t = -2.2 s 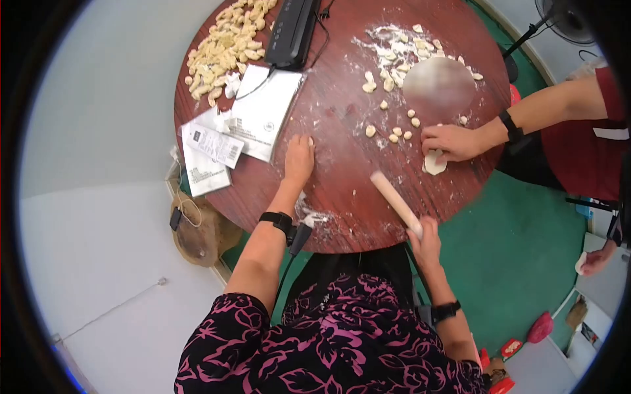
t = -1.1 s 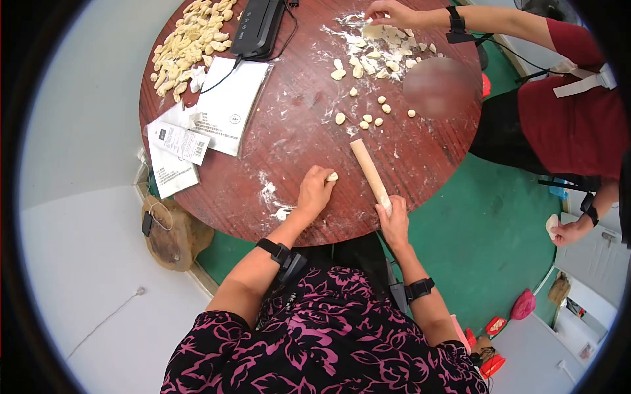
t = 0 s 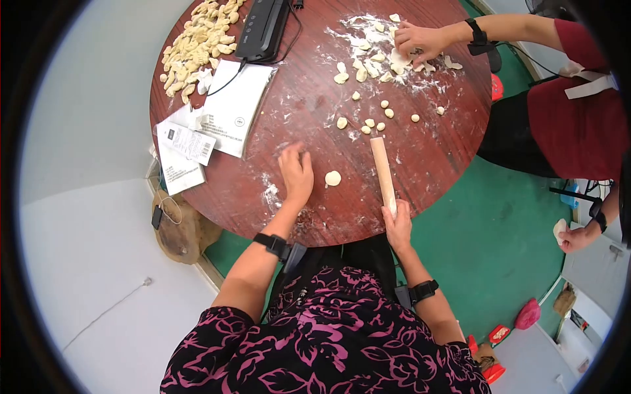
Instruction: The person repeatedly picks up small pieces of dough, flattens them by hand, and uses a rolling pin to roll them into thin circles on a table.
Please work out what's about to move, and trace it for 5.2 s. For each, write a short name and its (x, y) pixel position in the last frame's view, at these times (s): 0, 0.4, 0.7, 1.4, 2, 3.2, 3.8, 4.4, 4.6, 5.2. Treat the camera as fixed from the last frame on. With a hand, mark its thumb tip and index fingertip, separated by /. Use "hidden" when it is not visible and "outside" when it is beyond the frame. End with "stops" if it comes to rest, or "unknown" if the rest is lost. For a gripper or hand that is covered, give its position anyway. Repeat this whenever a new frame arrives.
wooden rolling pin: (385, 176) (385, 176) (384, 175) (386, 175) (386, 176) (377, 177) (370, 182) (341, 188) (342, 193) (343, 185)
piece of dough: (333, 178) (338, 180) (330, 162) (331, 169) (332, 175) (322, 187) (330, 190) (327, 185) stops
left hand: (315, 157)/(303, 145) (338, 181)/(331, 179) (331, 167)/(331, 161) (348, 211)/(335, 174) (306, 241)/(286, 207) (346, 223)/(339, 185) (328, 221)/(330, 182) (317, 162)/(304, 137) (318, 166)/(305, 142) (318, 146)/(302, 125)
right hand: (383, 208)/(393, 203) (383, 208)/(395, 203) (383, 209)/(394, 203) (383, 207)/(393, 203) (384, 206)/(393, 203) (382, 209)/(393, 202) (376, 213)/(387, 206) (346, 197)/(357, 170) (344, 201)/(359, 171) (347, 194)/(360, 165)

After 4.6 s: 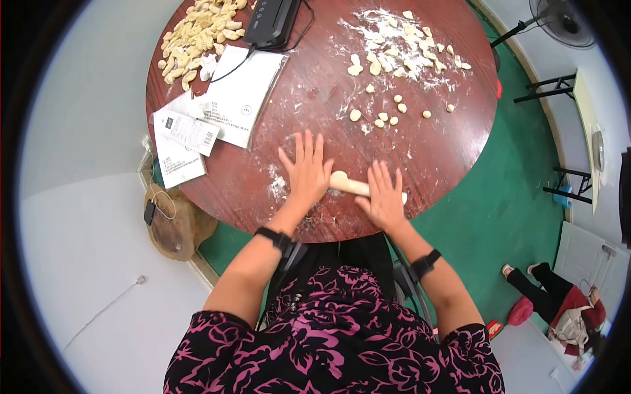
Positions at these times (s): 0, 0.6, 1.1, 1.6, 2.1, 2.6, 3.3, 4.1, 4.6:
wooden rolling pin: (355, 187) (357, 179) (368, 158) (374, 164) (345, 179) (343, 178) (345, 168) (366, 169) (368, 170)
piece of dough: (339, 178) (339, 178) (350, 171) (350, 182) (331, 173) (331, 173) (331, 173) (344, 179) (346, 180)
left hand: (330, 158)/(318, 133) (332, 138)/(316, 115) (342, 178)/(335, 181) (345, 179)/(340, 176) (269, 171)/(267, 168) (275, 168)/(266, 159) (328, 183)/(327, 190) (338, 175)/(332, 178) (343, 178)/(335, 174)
right hand: (356, 195)/(373, 165) (360, 188)/(374, 159) (376, 189)/(387, 179) (384, 195)/(395, 184) (351, 186)/(354, 159) (348, 179)/(363, 146) (349, 179)/(361, 158) (370, 184)/(385, 173) (372, 187)/(387, 177)

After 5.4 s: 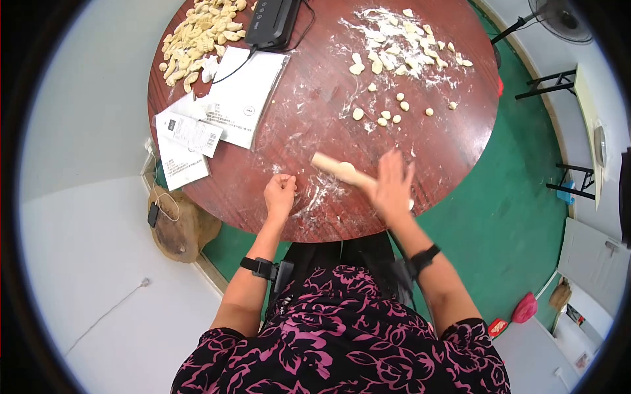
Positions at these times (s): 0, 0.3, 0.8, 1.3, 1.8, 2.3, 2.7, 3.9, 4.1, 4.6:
wooden rolling pin: (361, 180) (358, 187) (367, 174) (365, 176) (350, 190) (361, 177) (356, 182) (354, 181) (354, 165) (353, 178)
left hand: (292, 177)/(290, 180) (291, 176)/(290, 179) (334, 174)/(329, 177) (341, 178)/(333, 178) (316, 183)/(311, 184) (336, 195)/(336, 186) (358, 227)/(356, 197) (329, 181)/(312, 157) (328, 169)/(310, 143) (328, 174)/(311, 148)
right hand: (361, 191)/(381, 162) (358, 195)/(379, 166) (374, 187)/(384, 173) (369, 198)/(381, 189) (345, 212)/(360, 179) (362, 193)/(380, 169) (365, 188)/(367, 174) (357, 187)/(368, 158) (358, 164)/(371, 135) (354, 185)/(368, 155)

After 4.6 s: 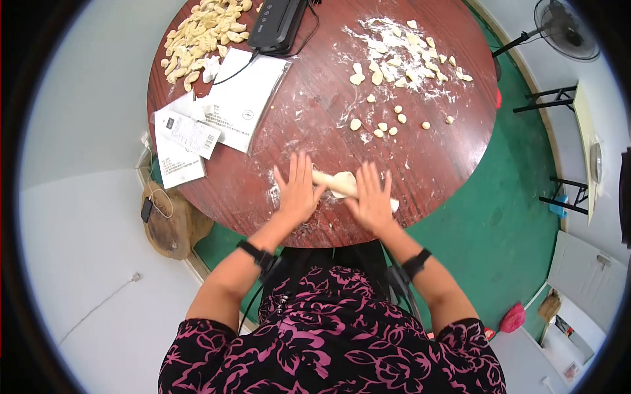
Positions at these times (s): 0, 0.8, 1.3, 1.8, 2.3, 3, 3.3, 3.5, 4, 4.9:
wooden rolling pin: (347, 188) (389, 155) (369, 176) (394, 164) (352, 194) (365, 187) (391, 169) (402, 181) (390, 181) (385, 184)
piece of dough: (344, 182) (346, 183) (349, 187) (365, 199) (346, 186) (346, 186) (346, 186) (349, 183) (347, 180) (352, 183)
left hand: (323, 182)/(307, 156) (341, 179)/(334, 173) (341, 181)/(332, 177) (356, 193)/(353, 192) (305, 190)/(301, 187) (316, 137)/(312, 121) (357, 167)/(346, 156) (356, 170)/(342, 158) (351, 177)/(344, 164) (321, 175)/(319, 170)
right hand: (348, 195)/(363, 166) (393, 187)/(406, 181) (377, 201)/(390, 193) (396, 195)/(409, 190) (360, 202)/(370, 181) (364, 188)/(379, 171) (382, 183)/(398, 177) (392, 190)/(410, 184) (382, 190)/(398, 182) (385, 199)/(399, 189)

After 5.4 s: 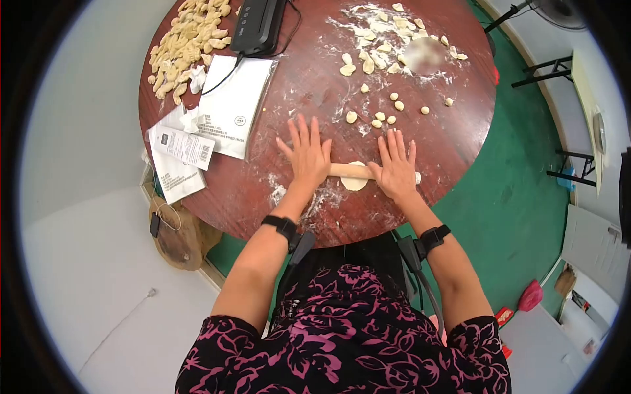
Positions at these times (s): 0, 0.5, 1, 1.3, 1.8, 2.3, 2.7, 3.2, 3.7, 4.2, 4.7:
wooden rolling pin: (363, 172) (364, 184) (366, 174) (403, 155) (393, 174) (386, 171) (359, 192) (367, 176) (363, 182) (365, 177) (355, 193)
left hand: (328, 148)/(315, 125) (330, 159)/(317, 135) (305, 168)/(295, 161) (346, 168)/(339, 165) (345, 170)/(341, 169) (348, 180)/(341, 174) (324, 197)/(323, 196) (301, 181)/(301, 181) (302, 184)/(302, 185) (299, 182)/(299, 182) (297, 182)/(298, 183)
right hand: (370, 168)/(384, 140) (368, 185)/(383, 156) (377, 187)/(386, 172) (405, 187)/(418, 180) (399, 201)/(412, 192) (393, 199)/(406, 189) (366, 201)/(379, 179) (373, 181)/(393, 154) (365, 194)/(386, 165) (370, 183)/(392, 154) (356, 208)/(374, 175)

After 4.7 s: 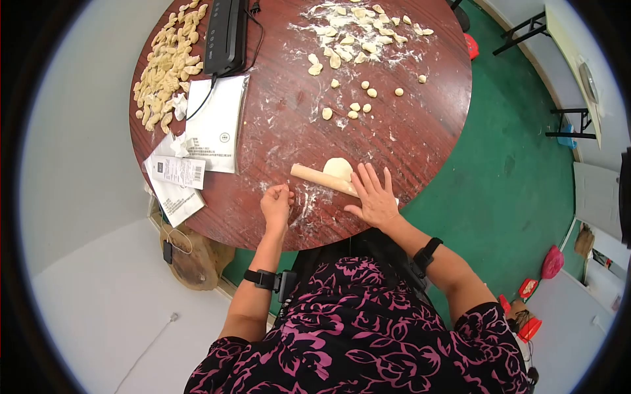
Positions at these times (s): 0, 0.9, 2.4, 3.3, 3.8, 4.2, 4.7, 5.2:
wooden rolling pin: (343, 186) (354, 161) (349, 183) (354, 163) (354, 186) (341, 190) (328, 196) (341, 173)
piece of dough: (337, 170) (337, 170) (334, 182) (333, 183) (333, 183) (333, 183) (333, 183) (335, 193)
left hand: (287, 186)/(288, 186) (302, 193)/(303, 194) (322, 183)/(315, 180) (301, 186)/(300, 185) (295, 168)/(288, 159) (324, 164)/(312, 140) (301, 177)/(287, 153) (317, 180)/(322, 191)
right hand: (347, 200)/(359, 165) (364, 160)/(381, 133) (365, 199)/(373, 184) (364, 182)/(373, 162) (366, 202)/(376, 188) (341, 210)/(357, 181) (337, 223)/(341, 200) (355, 207)/(357, 193)

